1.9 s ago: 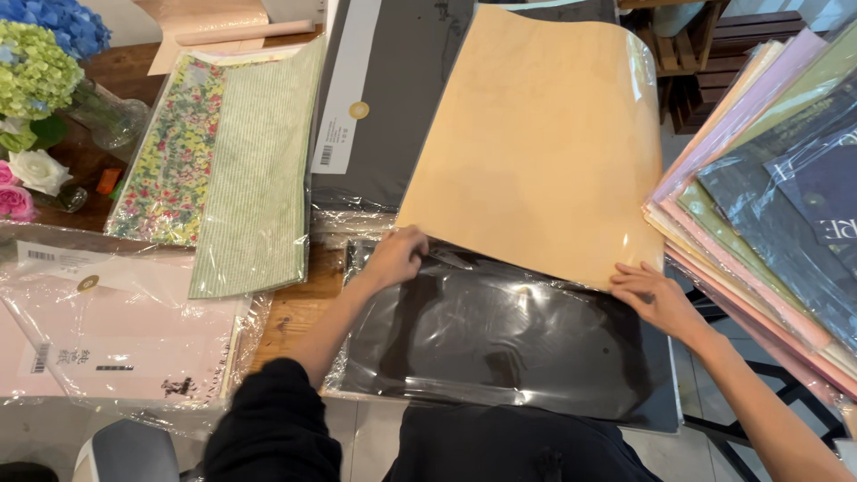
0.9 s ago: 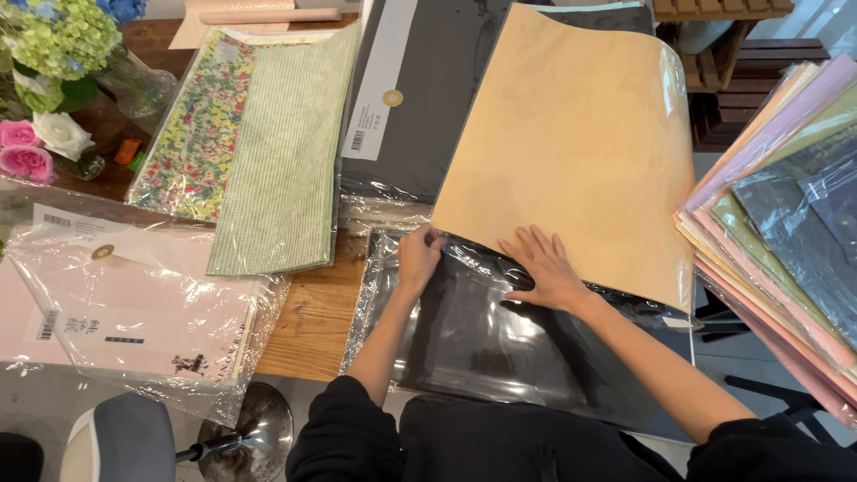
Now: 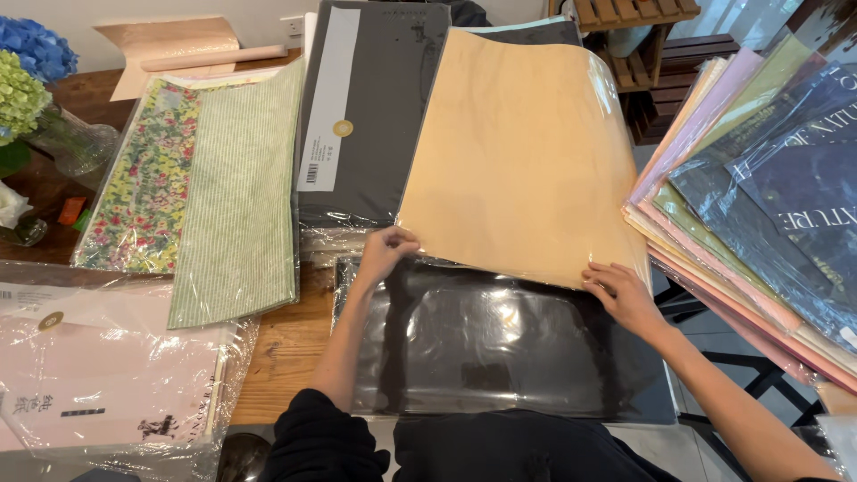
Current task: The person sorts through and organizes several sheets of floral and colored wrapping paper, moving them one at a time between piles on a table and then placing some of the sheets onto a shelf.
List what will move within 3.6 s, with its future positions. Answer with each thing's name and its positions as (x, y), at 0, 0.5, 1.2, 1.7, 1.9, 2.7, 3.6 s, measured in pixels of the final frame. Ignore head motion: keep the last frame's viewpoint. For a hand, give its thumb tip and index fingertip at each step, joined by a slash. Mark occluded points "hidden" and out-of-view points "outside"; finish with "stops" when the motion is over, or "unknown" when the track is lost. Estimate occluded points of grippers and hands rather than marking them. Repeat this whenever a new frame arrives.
paper stack with navy lettered top sheet: (770, 201) (770, 201) (770, 201) (770, 201) (770, 201) outside outside
left hand: (430, 247)/(422, 237) (430, 238)/(427, 239) (426, 207)/(418, 204) (590, 293)/(596, 259) (504, 256)/(495, 226) (526, 234)/(521, 249) (512, 251)/(506, 243)
right hand: (581, 289)/(581, 288) (583, 283)/(583, 287) (613, 256)/(621, 267) (619, 257)/(633, 255) (620, 260)/(634, 257) (641, 237)/(686, 194) (697, 206)/(706, 183)

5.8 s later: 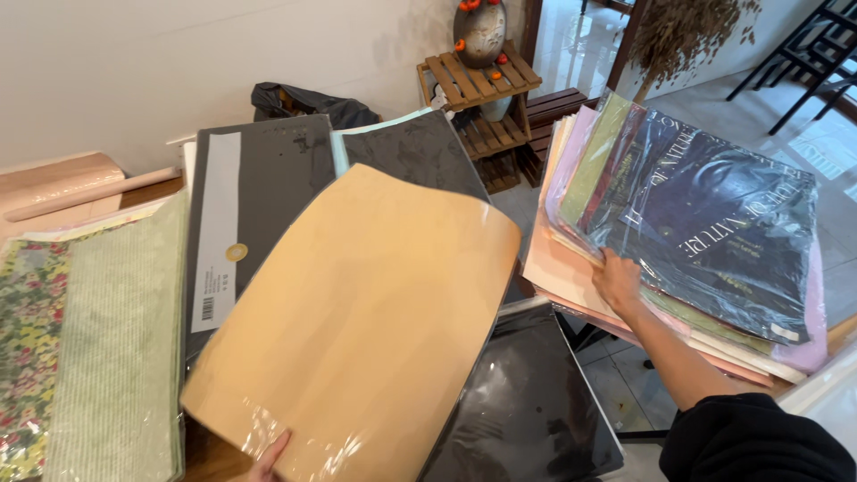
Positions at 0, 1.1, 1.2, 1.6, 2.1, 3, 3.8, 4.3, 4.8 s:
peach-orange wrapping paper pack: (362, 328) (567, 269) (565, 275) (571, 277) (554, 316) hidden hidden hidden hidden
paper stack with navy lettered top sheet: (694, 228) (707, 215) (697, 209) (708, 195) (722, 211) hidden hidden hidden (450, 277)
green striped wrapping paper: (118, 351) (118, 351) (118, 351) (118, 351) (118, 351) (118, 351) (67, 391) (36, 386) (4, 407)
left hand: (303, 472)/(293, 428) (644, 340)/(646, 338) (657, 335)/(660, 328) (675, 305)/(670, 314) (670, 329)/(679, 334) outside outside/(141, 468) (79, 451)/(105, 439) (71, 458)/(94, 448)
right hand: (593, 266)/(597, 252) (628, 242)/(612, 234) (620, 252)/(605, 235) (634, 269)/(609, 242) (600, 327)/(600, 292) outside (287, 405)/(289, 383) (260, 409)/(266, 409) (210, 392)/(206, 419)

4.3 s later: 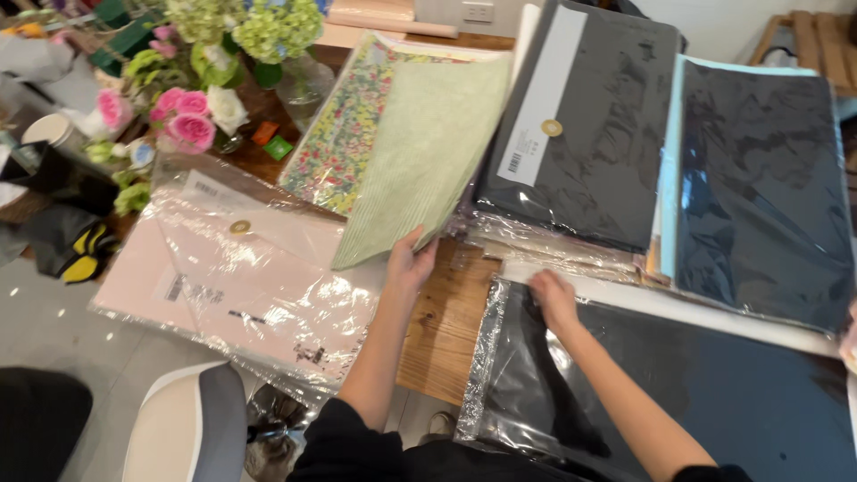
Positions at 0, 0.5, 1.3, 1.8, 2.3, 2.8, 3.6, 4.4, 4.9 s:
green striped wrapping paper: (426, 154) (421, 157) (394, 164) (275, 246) (336, 260) (362, 260) (429, 205) stops
paper stack with black gold-sealed top pack: (587, 131) (587, 131) (597, 118) (609, 106) (616, 101) (607, 106) (612, 107) (612, 110) (578, 111)
left hand: (425, 218)/(427, 221) (423, 220)/(425, 223) (402, 233)/(405, 236) (315, 308)/(282, 310) (362, 323)/(355, 311) (383, 332)/(382, 318) (484, 170)/(463, 181) (543, 176)/(502, 182) (481, 148)/(462, 160)
right hand: (536, 271)/(529, 273) (510, 233)/(480, 251) (566, 200)/(531, 213) (615, 180)/(567, 211) (639, 178)/(579, 199) (597, 221)/(567, 261) (636, 270)/(598, 282) (615, 247)/(586, 260) (535, 250)/(515, 251)

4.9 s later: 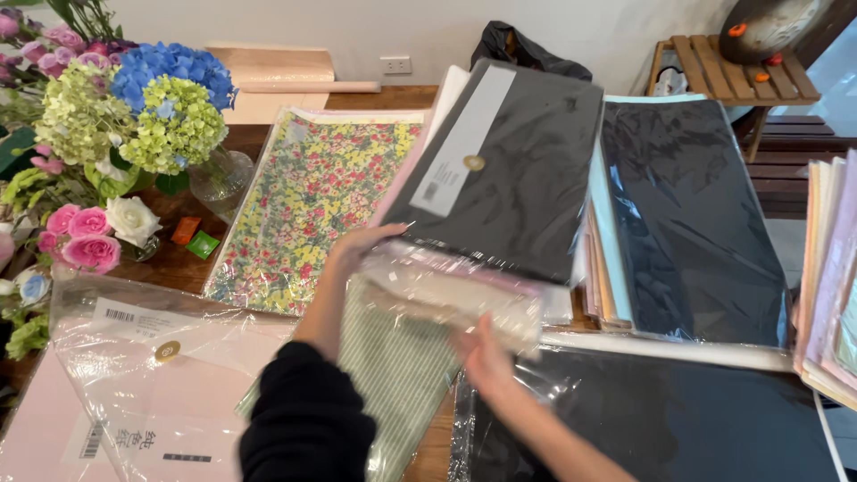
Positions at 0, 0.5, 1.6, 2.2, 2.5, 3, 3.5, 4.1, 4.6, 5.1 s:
paper stack with black gold-sealed top pack: (502, 171) (438, 290) (437, 292) (470, 233) (515, 142) (527, 174) (518, 174) (518, 174) hidden hidden
clear plastic sleeve with white label and gold seal: (167, 386) (167, 386) (167, 386) (167, 386) (167, 386) (167, 386) (167, 386) (167, 386) outside outside
left hand: (413, 229)/(398, 237) (310, 360)/(303, 356) (347, 305)/(348, 322) (387, 250)/(385, 234) (438, 179)/(423, 157) (457, 202)/(429, 187) (435, 250)/(406, 231) outside outside outside

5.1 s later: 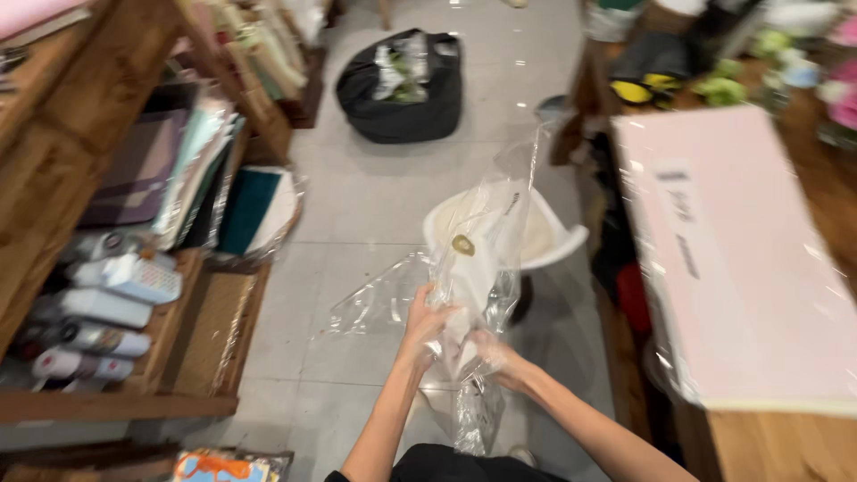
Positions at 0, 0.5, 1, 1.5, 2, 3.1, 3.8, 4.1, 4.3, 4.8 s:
clear plastic sleeve with white label and gold seal: (475, 274) (324, 227) (338, 240) (357, 270) (338, 160) (418, 42) (440, 77) (444, 79) (431, 92) (431, 92)
clear plastic wrapper: (375, 301) (375, 301) (375, 301) (381, 259) (336, 149) (404, 0) (417, 44) (420, 47) (411, 34) hidden
black trash bag: (402, 87) (402, 87) (402, 87) (402, 87) (402, 87) (402, 87) (420, 89) (422, 92) (423, 90) (411, 105)
left hand: (463, 314)/(438, 286) (308, 247)/(327, 238) (318, 252)/(317, 264) (360, 281)/(362, 279) (352, 175)/(346, 181) (375, 64)/(370, 61) (371, 79)/(374, 82) (386, 66)/(390, 67) (381, 59)/(383, 56) (311, 72)/(314, 76)
right hand: (454, 355)/(449, 342) (340, 232)/(368, 213) (411, 288)/(420, 297) (370, 277)/(369, 279) (368, 172)/(378, 155) (402, 35)/(409, 24) (400, 102)/(397, 96) (407, 97)/(406, 93) (397, 90)/(396, 92) (300, 24)/(289, 28)

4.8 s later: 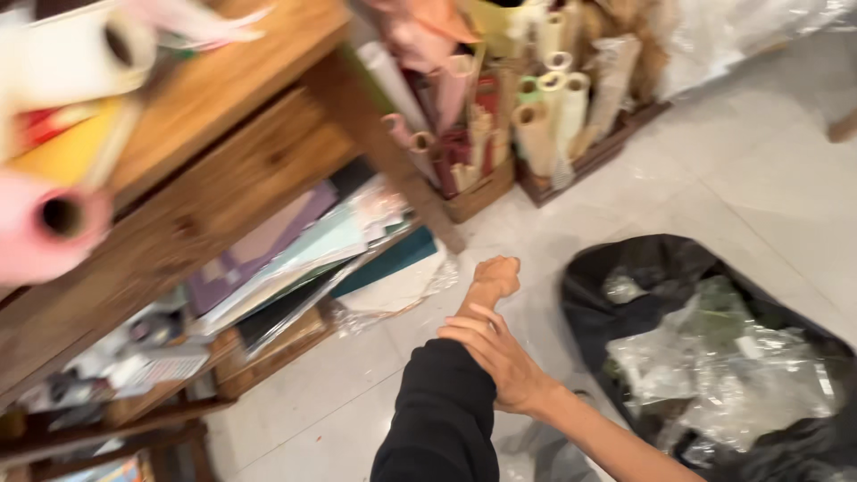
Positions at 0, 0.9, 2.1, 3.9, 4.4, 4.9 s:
pack of purple, peach and black paper: (261, 248) (260, 257) (281, 233) outside outside outside
left hand: (507, 281)/(514, 277) (249, 298)/(252, 288) (299, 298)/(294, 289) outside outside (185, 423)/(187, 415)
right hand: (465, 371)/(444, 342) (274, 371)/(271, 358) (294, 265)/(299, 244) unknown

